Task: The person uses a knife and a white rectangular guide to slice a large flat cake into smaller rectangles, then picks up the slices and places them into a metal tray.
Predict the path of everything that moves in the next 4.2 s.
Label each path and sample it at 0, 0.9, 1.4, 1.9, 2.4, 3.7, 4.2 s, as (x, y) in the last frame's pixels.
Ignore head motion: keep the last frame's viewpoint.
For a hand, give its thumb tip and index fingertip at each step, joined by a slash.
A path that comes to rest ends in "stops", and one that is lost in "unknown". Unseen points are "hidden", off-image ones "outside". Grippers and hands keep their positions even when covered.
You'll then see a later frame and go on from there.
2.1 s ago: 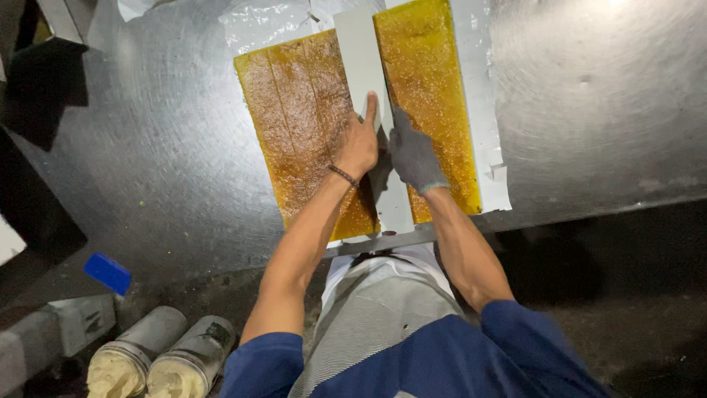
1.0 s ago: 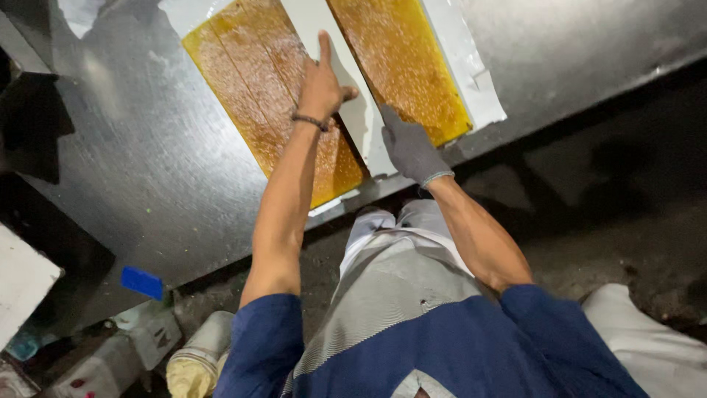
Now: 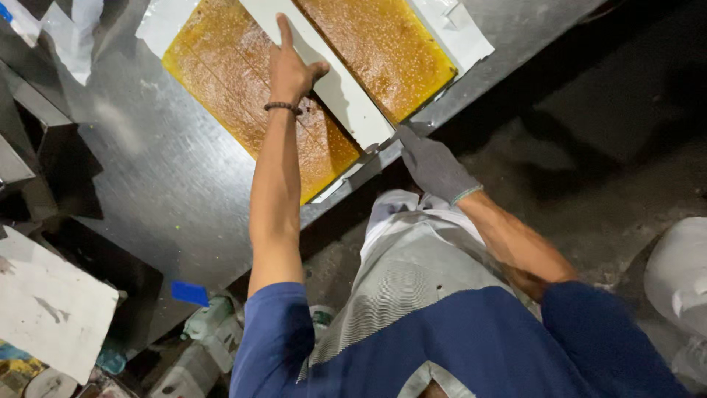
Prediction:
long knife with black handle: (381, 113) (445, 155) (396, 71) (395, 21) (385, 13) (391, 9) outside
white rectangular cutting guide: (315, 61) (328, 58) (321, 49) (303, 18) (293, 13) (326, 21) (324, 37)
left hand: (327, 65)/(276, 13) (326, 51)/(274, 3) (347, 39)/(290, 21) (339, 7)/outside outside (337, 10)/outside (334, 38)/(289, 6)
right hand: (403, 150)/(399, 131) (486, 218)/(482, 191) (389, 135)/(408, 127) (390, 105)/(402, 103) (391, 99)/(397, 94) (394, 93)/(402, 92) (408, 60)/(410, 46)

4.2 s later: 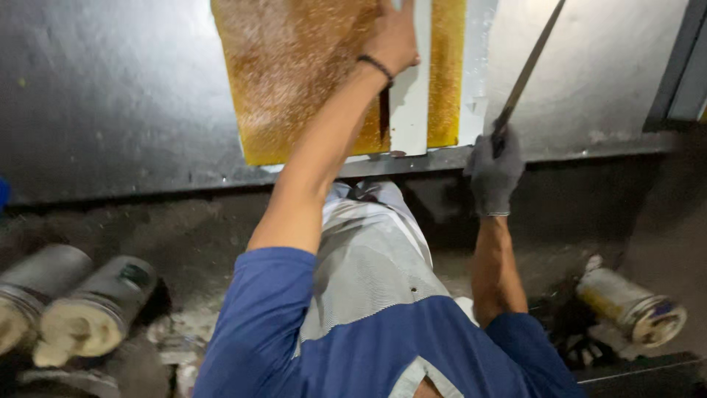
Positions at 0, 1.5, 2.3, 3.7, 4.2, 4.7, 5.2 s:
long knife with black handle: (528, 69) outside (424, 87) (423, 165) (429, 214) (444, 195) (444, 196)
white rectangular cutting guide: (410, 50) (442, 14) (443, 43) (431, 62) (450, 66) (462, 58) (462, 58)
left hand: (416, 59)/outside (376, 56)/outside (398, 83)/(398, 1) (393, 59)/outside (407, 56)/outside (420, 151)/(436, 128) (421, 151)/(434, 134)
right hand: (483, 135)/(489, 127) (421, 37)/(435, 11) (417, 125)/(428, 99) (416, 209)/(424, 186) (419, 273)/(432, 249) (432, 245)/(449, 222) (437, 249)/(448, 226)

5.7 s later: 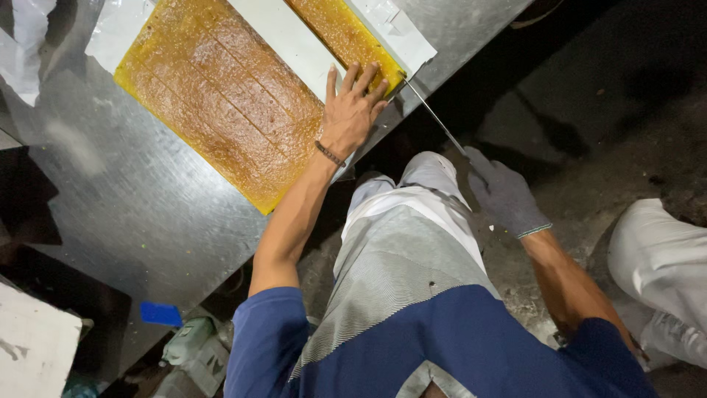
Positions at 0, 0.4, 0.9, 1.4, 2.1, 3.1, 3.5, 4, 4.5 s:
long knife with black handle: (440, 122) (441, 118) (440, 124) (439, 127) (438, 124) (442, 121) (440, 120) (532, 66) (450, 86)
white rectangular cutting guide: (296, 46) (296, 46) (296, 46) (296, 46) (296, 46) (296, 46) (296, 46) (296, 46) (320, 37)
left hand: (386, 104)/(387, 82) (386, 104)/(387, 81) (385, 104)/(386, 82) (384, 104)/(385, 82) (385, 103)/(386, 82) (383, 102)/(384, 81) (372, 71)/(364, 46) (477, 176)/(484, 155) (401, 127)/(402, 114)
right hand: (472, 179)/(470, 150) (473, 180)/(472, 151) (470, 178)/(468, 149) (462, 182)/(463, 152) (463, 182)/(463, 151) (461, 182)/(460, 155) (458, 176)/(460, 149) (513, 153)/(524, 127) (489, 142)/(484, 109)

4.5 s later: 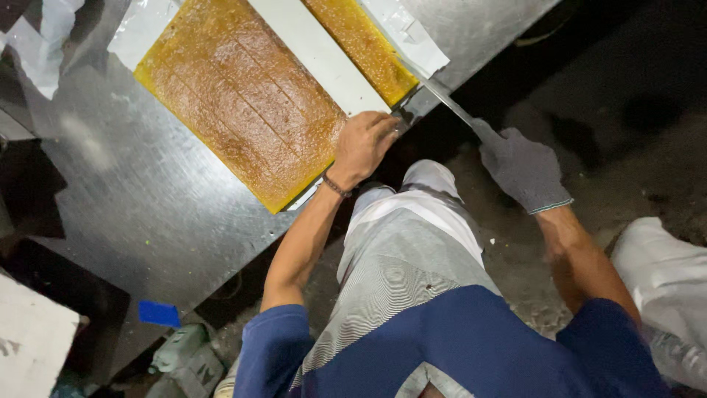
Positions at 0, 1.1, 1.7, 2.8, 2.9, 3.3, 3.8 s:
long knife with black handle: (444, 97) (463, 104) (448, 84) (195, 193) (171, 210) (188, 213) (155, 223)
white rectangular cutting guide: (315, 50) (315, 54) (311, 54) (271, 29) stops
left hand: (396, 138)/(397, 124) (387, 141)/(386, 124) (371, 147)/(368, 132) (256, 162)/(270, 156) (234, 180)/(245, 174) (227, 199)/(237, 194) (211, 211)/(223, 204)
right hand: (483, 153)/(478, 120) (484, 152)/(484, 123) (468, 142)/(474, 118) (372, 33)/outside (383, 24)/outside outside outside

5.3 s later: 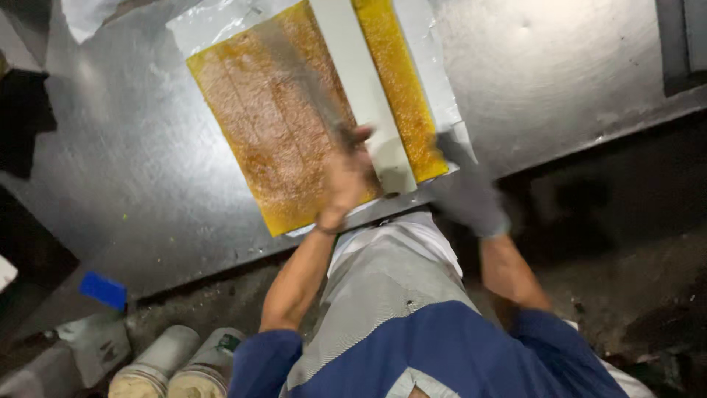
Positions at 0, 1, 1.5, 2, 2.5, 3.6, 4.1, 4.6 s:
long knife with black handle: (313, 91) (399, 28) (396, 174) (352, 151) (335, 143) (304, 170) (294, 171) (301, 170)
white rectangular cutting guide: (360, 88) (360, 88) (360, 88) (310, 137) (213, 157) (256, 123) (254, 120) (269, 126)
large flat golden cake on white liner: (317, 111) (281, 89) (292, 97) (255, 124) stops
left hand: (363, 154)/(367, 138) (202, 111)/(188, 103) (275, 8)/outside (301, 166)/(292, 118) (222, 160)/(180, 135) (255, 131)/(210, 128) (256, 127)/(211, 125) (243, 128)/(232, 129)
right hand: (425, 183)/(444, 145) (388, 125)/(380, 95) (315, 204)/(354, 186) (305, 204)/(315, 195) (296, 208)/(305, 196) (291, 226)/(299, 215) (284, 226)/(292, 217) (291, 222)/(299, 214)

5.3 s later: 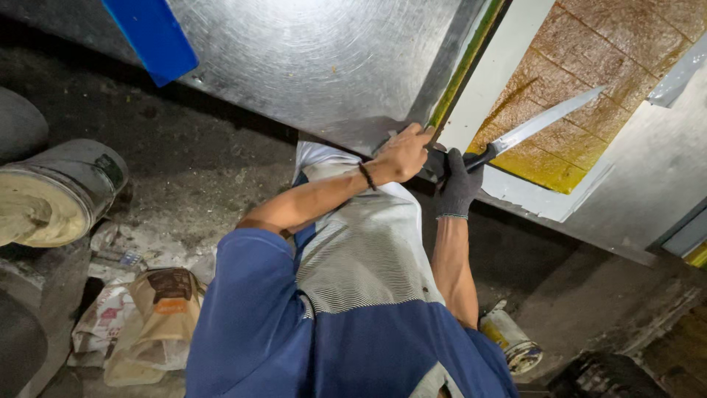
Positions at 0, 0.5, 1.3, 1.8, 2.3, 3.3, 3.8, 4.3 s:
long knife with black handle: (530, 128) (530, 123) (526, 126) (522, 107) (574, 42) outside outside outside
white rectangular cutting guide: (497, 57) (498, 53) (502, 51) (491, 31) (473, 23) (490, 9) stops
left hand: (424, 152)/(431, 134) (426, 157)/(431, 132) (440, 146)/(438, 113) (481, 47)/outside (459, 55)/outside (465, 60)/outside (463, 62)/outside (465, 55)/outside
right hand: (453, 152)/(464, 158) (454, 150)/(461, 157) (451, 154)/(459, 155) (441, 141)/(463, 131) (499, 114)/(537, 95) (534, 1)/outside outside (528, 15)/outside

